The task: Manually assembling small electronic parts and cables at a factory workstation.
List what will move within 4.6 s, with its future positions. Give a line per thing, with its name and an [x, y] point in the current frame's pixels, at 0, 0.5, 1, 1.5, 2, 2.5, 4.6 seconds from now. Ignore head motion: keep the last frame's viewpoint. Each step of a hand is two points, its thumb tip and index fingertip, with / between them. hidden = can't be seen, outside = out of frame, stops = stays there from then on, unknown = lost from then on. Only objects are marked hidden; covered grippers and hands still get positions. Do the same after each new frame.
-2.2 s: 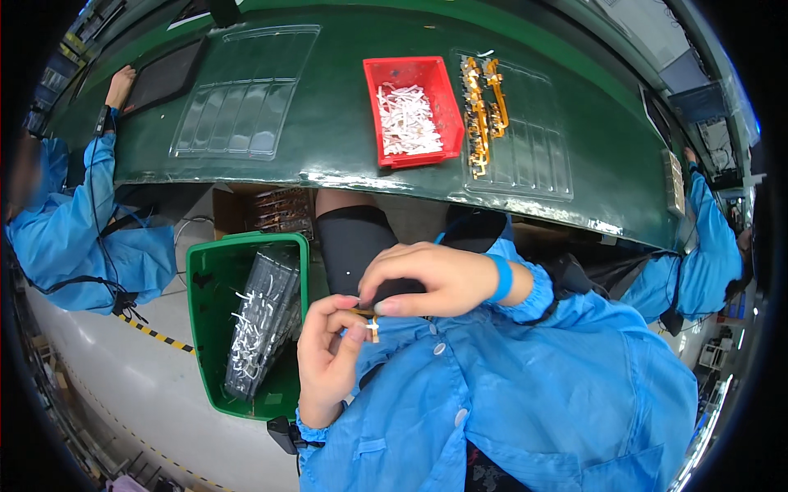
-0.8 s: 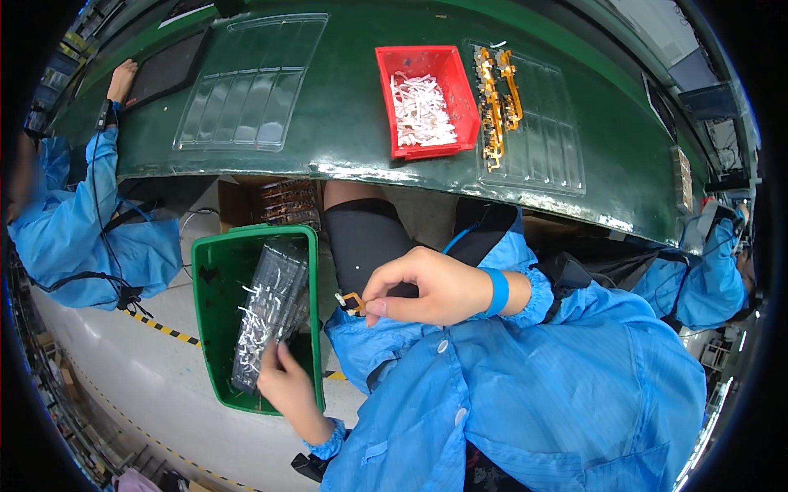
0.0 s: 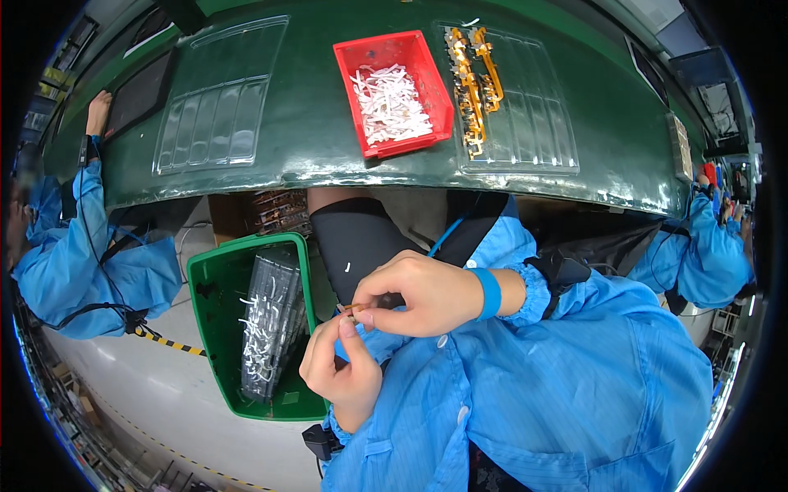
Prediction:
orange flex cable: [350, 310] [351, 318] [336, 295] [344, 301] [354, 288] [349, 267] outside
left hand: [343, 319]/[344, 309] [345, 327]/[349, 315] [323, 304]/[316, 290] [355, 311]/[352, 301] [261, 326]/[264, 315] [300, 324]/[292, 304] outside
right hand: [366, 322]/[370, 317] [370, 328]/[370, 326] [366, 307]/[359, 308] [394, 314]/[383, 303] [384, 301]/[374, 303] [394, 279]/[379, 273] [537, 141]/[538, 117]

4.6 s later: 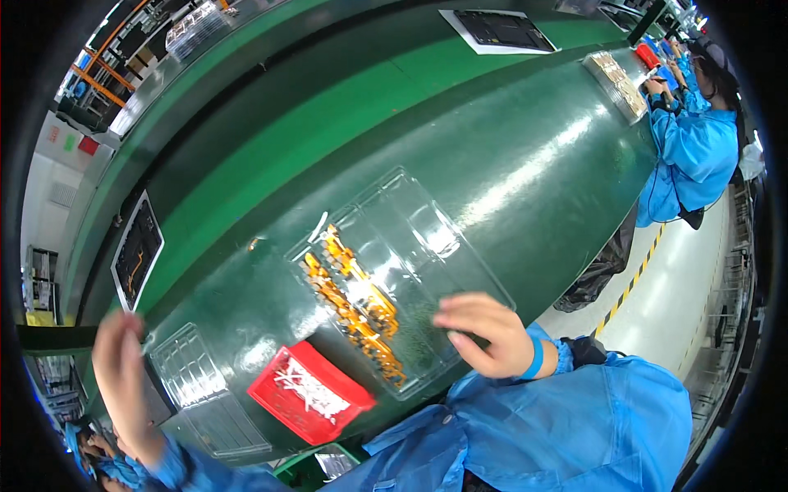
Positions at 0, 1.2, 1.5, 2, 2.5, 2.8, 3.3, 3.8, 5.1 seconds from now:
orange flex cable: hidden [337, 308] [346, 320] [455, 452] [431, 489] outside outside outside outside
left hand: [134, 338]/[132, 323] [345, 330]/[341, 330] [355, 336]/[350, 337] [431, 491]/[429, 482] outside outside outside outside outside
right hand: [455, 335]/[443, 319] [452, 325]/[444, 297] [454, 324]/[448, 298] [484, 393]/[457, 416] [452, 469]/[433, 464] [430, 487]/[410, 484] outside outside outside

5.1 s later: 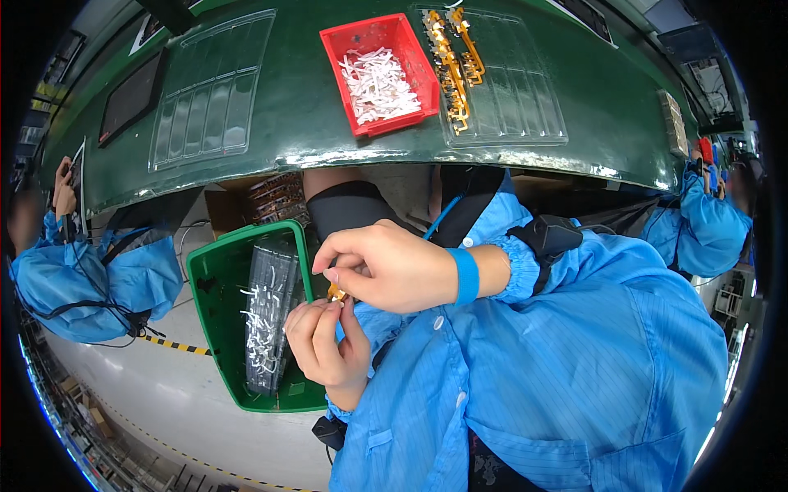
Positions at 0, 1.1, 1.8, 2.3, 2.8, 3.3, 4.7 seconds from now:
orange flex cable: [336, 293] [345, 304] [392, 288] [426, 287] [413, 233] [398, 253] [379, 282]
left hand: [340, 299]/[333, 303] [268, 353]/[257, 353] [366, 315]/[373, 316] [410, 286]/[409, 289] [403, 259]/[400, 244] [387, 273]/[385, 257] [362, 289]/[372, 277]
right hand: [338, 274]/[327, 270] [343, 290]/[328, 286] [406, 256]/[387, 253] [450, 284]/[437, 286] [429, 257]/[420, 248] [416, 272]/[405, 263] [406, 273]/[391, 264]

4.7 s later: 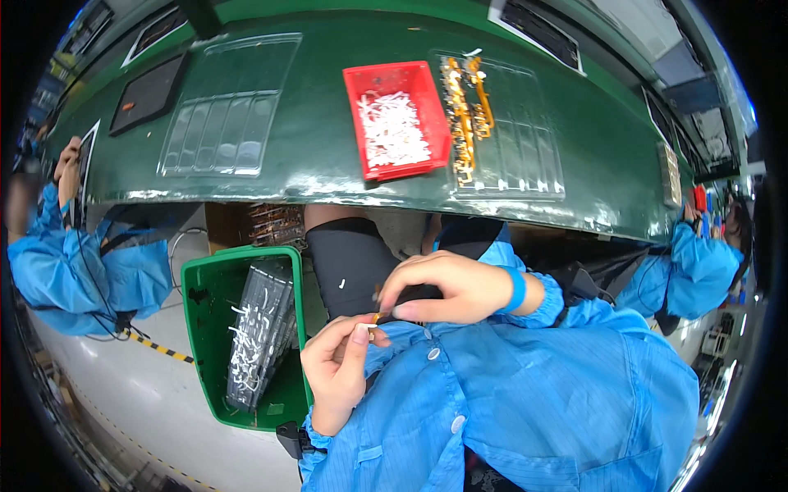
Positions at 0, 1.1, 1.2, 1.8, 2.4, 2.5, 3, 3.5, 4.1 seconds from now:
orange flex cable: [376, 321] [369, 319] [368, 319] [331, 330] [345, 324] [349, 317] [360, 322] [366, 330] [355, 312]
left hand: [358, 327]/[369, 316] [358, 316]/[361, 306] [356, 317]/[359, 306] [239, 359]/[239, 368] [338, 335]/[344, 326] [344, 329]/[345, 317] [351, 328]/[353, 319] [356, 334]/[359, 326] [348, 319]/[344, 304]
right hand: [402, 315]/[388, 306] [390, 322]/[381, 318] [390, 323]/[380, 319] [356, 340]/[348, 339] [365, 336]/[363, 333] [363, 332]/[365, 331] [372, 331]/[378, 332] [381, 340]/[383, 342] [379, 326]/[376, 318]

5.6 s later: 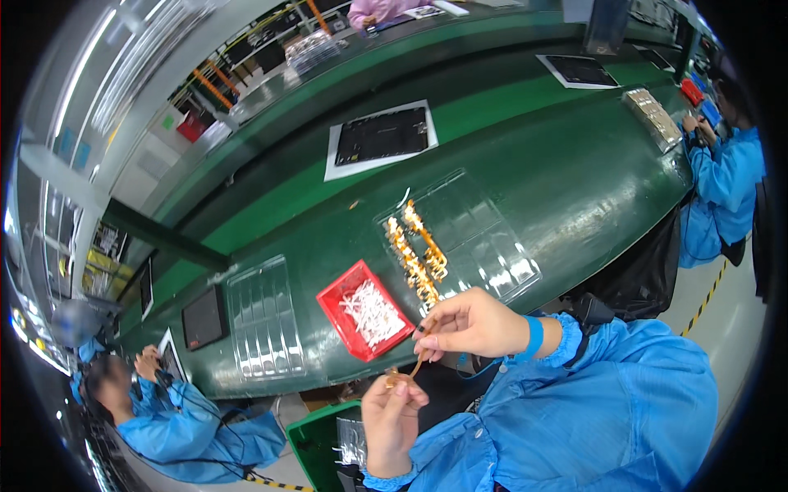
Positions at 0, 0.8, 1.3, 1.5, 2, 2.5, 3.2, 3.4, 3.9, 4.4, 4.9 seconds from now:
orange flex cable: [415, 368] [428, 86] [382, 129] [368, 142] [371, 154] stops
left hand: [397, 388]/[404, 377] [376, 117]/[380, 122] [333, 153]/[336, 155] [328, 162]/[329, 163] [314, 157]/[301, 157] [452, 288]/[440, 270] [433, 276]/[425, 273] [443, 275]/[435, 273] [439, 265]/[430, 262] [429, 249]/[418, 254] [414, 247]/[402, 251]
right hand: [428, 343]/[417, 337] [463, 218]/[460, 218] [470, 236]/[467, 232] [472, 234]/[469, 230] [471, 237]/[470, 234] [488, 288]/[476, 264] [487, 284]/[475, 262] stops

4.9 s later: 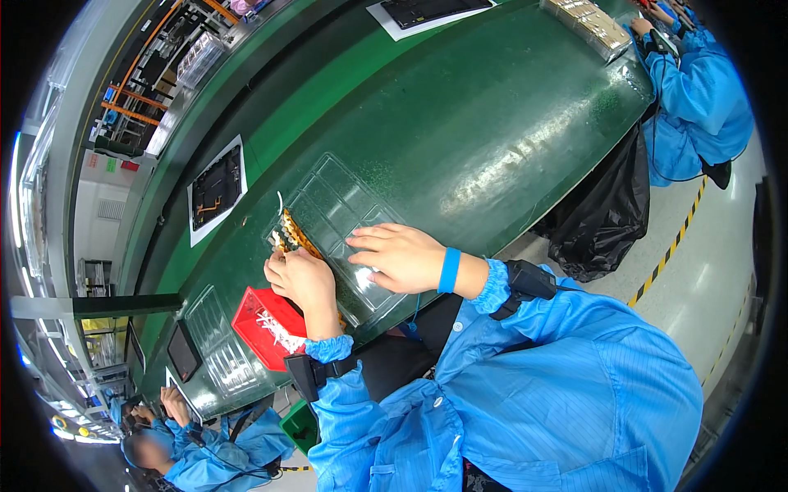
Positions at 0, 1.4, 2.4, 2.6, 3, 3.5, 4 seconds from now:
orange flex cable: hidden [283, 239] [280, 247] [298, 333] [339, 425] [339, 472] [340, 472]
left hand: [302, 251]/[295, 256] [306, 242]/[295, 250] [272, 252]/[272, 249] [283, 303]/[280, 292] [331, 410]/[327, 412] [332, 471]/[329, 468] [341, 470]/[336, 474]
right hand: [372, 277]/[355, 259] [373, 271]/[357, 257] [368, 268]/[354, 254] [361, 254]/[351, 233] [363, 397]/[353, 392] [333, 458]/[343, 457] [330, 473]/[341, 470]

